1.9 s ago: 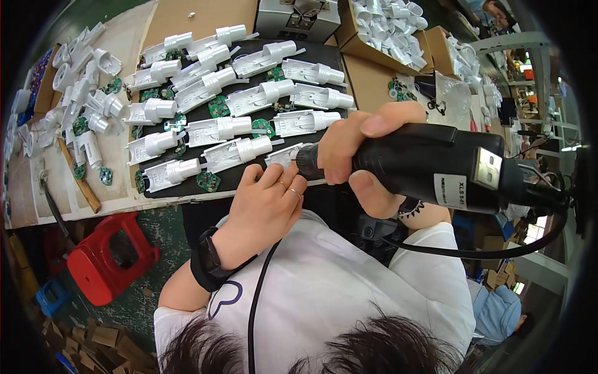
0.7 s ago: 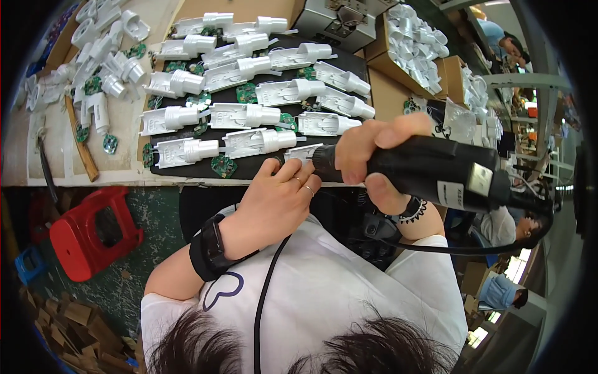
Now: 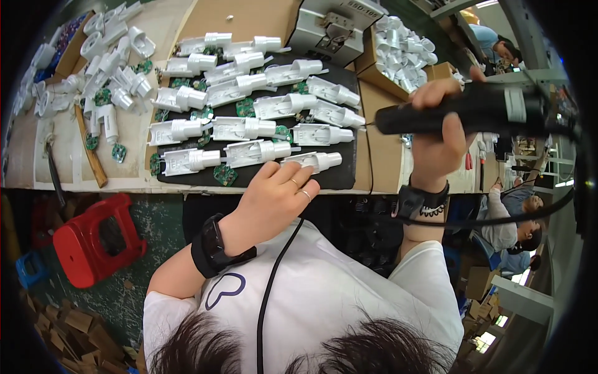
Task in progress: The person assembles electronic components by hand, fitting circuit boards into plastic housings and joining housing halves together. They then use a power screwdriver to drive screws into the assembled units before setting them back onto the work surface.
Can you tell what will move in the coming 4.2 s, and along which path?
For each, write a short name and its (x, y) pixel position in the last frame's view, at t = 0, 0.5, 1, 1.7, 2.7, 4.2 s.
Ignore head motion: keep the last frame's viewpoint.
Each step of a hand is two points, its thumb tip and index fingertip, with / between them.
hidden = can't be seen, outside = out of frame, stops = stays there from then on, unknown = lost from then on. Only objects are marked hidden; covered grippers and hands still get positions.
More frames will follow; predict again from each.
black electric screwdriver: (458, 111) (445, 72) stops
pair of white plastic housings: (318, 149) (320, 146) (332, 148) (344, 156) (69, 109) hidden
pair of white plastic housings: (335, 103) (335, 103) (331, 107) (352, 122) (339, 102) hidden
left hand: (297, 197)/(305, 184) (308, 173)/(315, 163) (317, 164)/(329, 145) (327, 160)/(342, 143) (95, 109)/(67, 89) (234, 157)/(239, 136)
right hand: (447, 110)/(464, 63) (446, 113)/(465, 103) (338, 145)/(338, 119) (348, 139)/(353, 113) (312, 137)/(360, 29) (316, 132)/(305, 101)

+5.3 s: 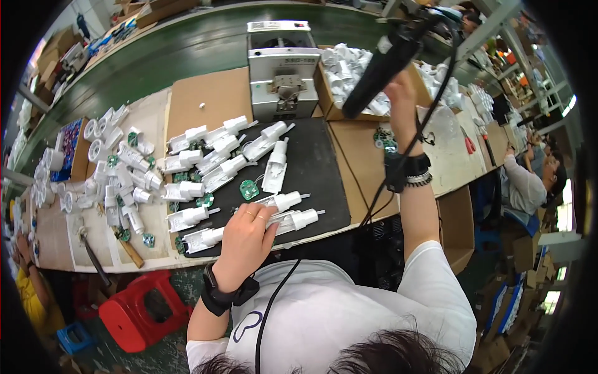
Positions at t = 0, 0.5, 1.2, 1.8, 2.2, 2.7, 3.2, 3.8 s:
black electric screwdriver: (381, 67) (383, 66) (306, 43) (313, 100) (296, 125) (293, 133) (303, 103) (320, 42)
white housing with circuit board: (276, 167) (280, 160) (286, 168) (284, 171) (284, 172) (285, 172) (287, 170) (296, 163)
left hand: (273, 223)/(274, 210) (279, 185)/(265, 177) (273, 190)/(276, 173) (300, 199)/(283, 172) (301, 200)/(282, 176) (296, 199)/(282, 180) (292, 196)/(281, 174) (294, 174)/(279, 159)
right hand: (379, 80)/(379, 63) (362, 66)/(370, 31) (290, 28)/(297, 15) (297, 118)/(300, 66) (274, 149)/(284, 106) (267, 156)/(279, 118) (291, 118)/(292, 84) (296, 41)/(300, 21)

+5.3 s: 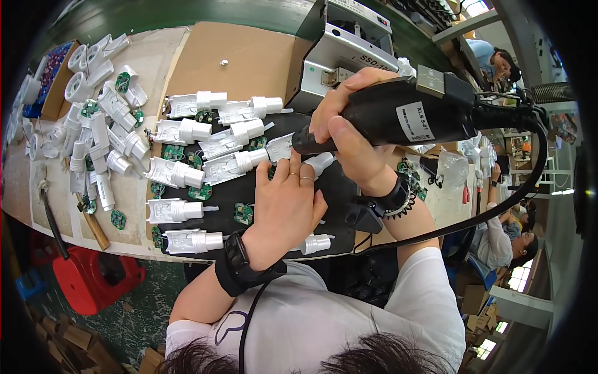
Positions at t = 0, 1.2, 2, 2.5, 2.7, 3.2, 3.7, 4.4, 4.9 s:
black electric screwdriver: (392, 114) (437, 68) (406, 322) (359, 305) (339, 289) (307, 287) (390, 253) (445, 153) (374, 321)
white housing with circuit board: (283, 147) (297, 143) stops
white housing with circuit board: (313, 244) (313, 244) (313, 244) (313, 244) (313, 244) (313, 244) (313, 244) (300, 238) (299, 233)
left hand: (316, 195)/(303, 171) (308, 200)/(306, 178) (286, 249)/(288, 223) (296, 248)/(286, 213) (296, 248)/(285, 214) (296, 249)/(282, 224) (294, 248)/(285, 214) (284, 259)/(283, 247) (287, 250)/(295, 241)
right hand: (325, 120)/(349, 77) (420, 49)/(436, 30) (390, 300)/(433, 248) (349, 278)/(380, 213) (331, 270)/(360, 211) (311, 274)/(340, 224) (413, 198)/(423, 153) (429, 119)/(429, 86) (395, 313)/(442, 275)

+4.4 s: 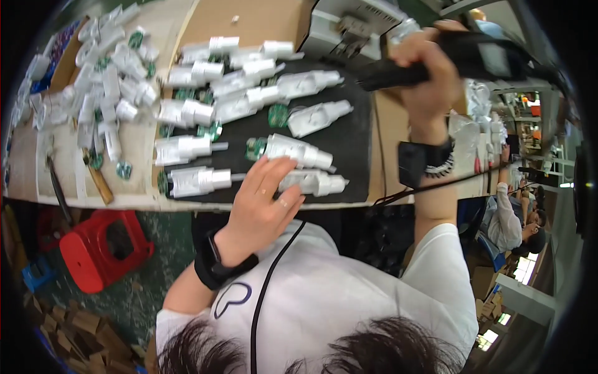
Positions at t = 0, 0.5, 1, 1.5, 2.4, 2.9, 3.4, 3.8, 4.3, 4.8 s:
black electric screwdriver: (448, 61) (406, 203) (388, 202) (387, 198) (491, 88) (469, 57) stops
white housing with circuit board: (319, 117) (319, 117) (319, 117) (319, 117) (319, 117) (318, 112) (339, 144) (325, 152) (108, 89) (118, 47)
white housing with circuit board: (307, 84) (307, 84) (307, 84) (307, 84) (307, 84) (315, 86) (313, 106) (311, 108) (107, 60) (133, 36)
white housing with circuit board: (298, 152) (298, 152) (298, 152) (298, 152) (298, 152) (328, 135) (343, 154) (329, 172) (109, 102) (123, 51)
white housing with circuit board: (311, 182) (311, 179) (305, 176) (302, 175) (323, 165) (326, 157) (333, 175) (324, 200) (110, 146) (122, 59)
left hand: (294, 206)/(293, 191) (297, 197)/(306, 186) (298, 192)/(306, 184) (297, 192)/(302, 186) (307, 178)/(318, 164) (316, 169)/(320, 116) (314, 169)/(328, 134) (313, 185)/(315, 148) (121, 135)/(81, 102) (117, 75)/(93, 51)
right hand: (432, 49)/(428, 21) (422, 235)/(471, 168) (378, 229)/(414, 163) (344, 216)/(378, 170) (471, 73)/(485, 52) (341, 91)/(342, 61) (332, 121)/(332, 106) (335, 131)/(336, 113) (123, 72)/(115, 56) (147, 54)/(147, 27)

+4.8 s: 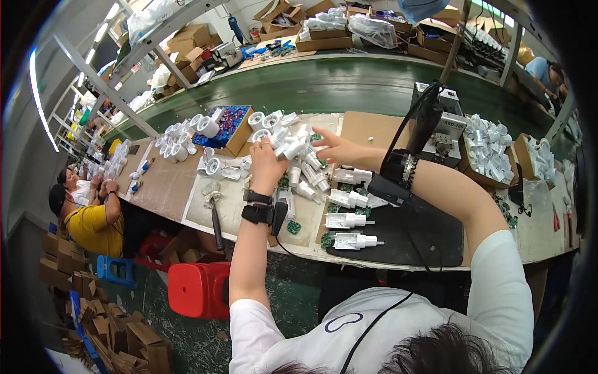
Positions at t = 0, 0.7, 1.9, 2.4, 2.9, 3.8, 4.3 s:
black electric screwdriver: (425, 122) (425, 122) (425, 122) (425, 122) (501, 143) (461, 124) (459, 171)
black work mat: (394, 224) (394, 224) (394, 221) (405, 219) (409, 224) stops
left hand: (287, 162)/(268, 139) (313, 219)/(296, 194) (333, 228)/(319, 205) (344, 240)/(332, 213) (359, 226)/(361, 203) (391, 234)/(399, 206) (397, 239)/(400, 212)
right hand: (316, 154)/(310, 135) (407, 175)/(398, 167) (445, 233)/(443, 213) (465, 221)/(469, 196) (488, 151)/(499, 129) (442, 123)/(444, 106) (430, 178)/(433, 140)

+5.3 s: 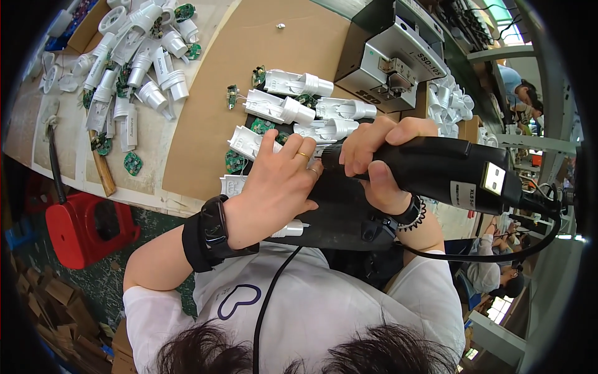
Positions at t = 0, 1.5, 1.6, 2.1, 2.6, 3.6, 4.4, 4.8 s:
black electric screwdriver: (430, 170) (466, 70) (459, 69) (464, 247) (361, 281) (369, 259) (413, 295) (413, 304)
white housing with circuit board: (288, 229) (288, 229) (288, 229) (288, 229) (265, 212) (278, 214) (270, 231) (268, 226)
left hand: (310, 204)/(314, 167) (317, 209)/(330, 165) (317, 207)/(331, 163) (261, 239)/(264, 222) (262, 231)/(270, 219) (264, 225)/(273, 218) (274, 239)/(270, 233) (274, 241)/(271, 236)
right hand: (364, 176)/(388, 132) (464, 54)/(473, 47) (450, 54)/(461, 42) (459, 263)/(524, 196) (290, 292)/(322, 271) (353, 297)/(419, 235) (381, 338)/(458, 276) (378, 347)/(454, 301)

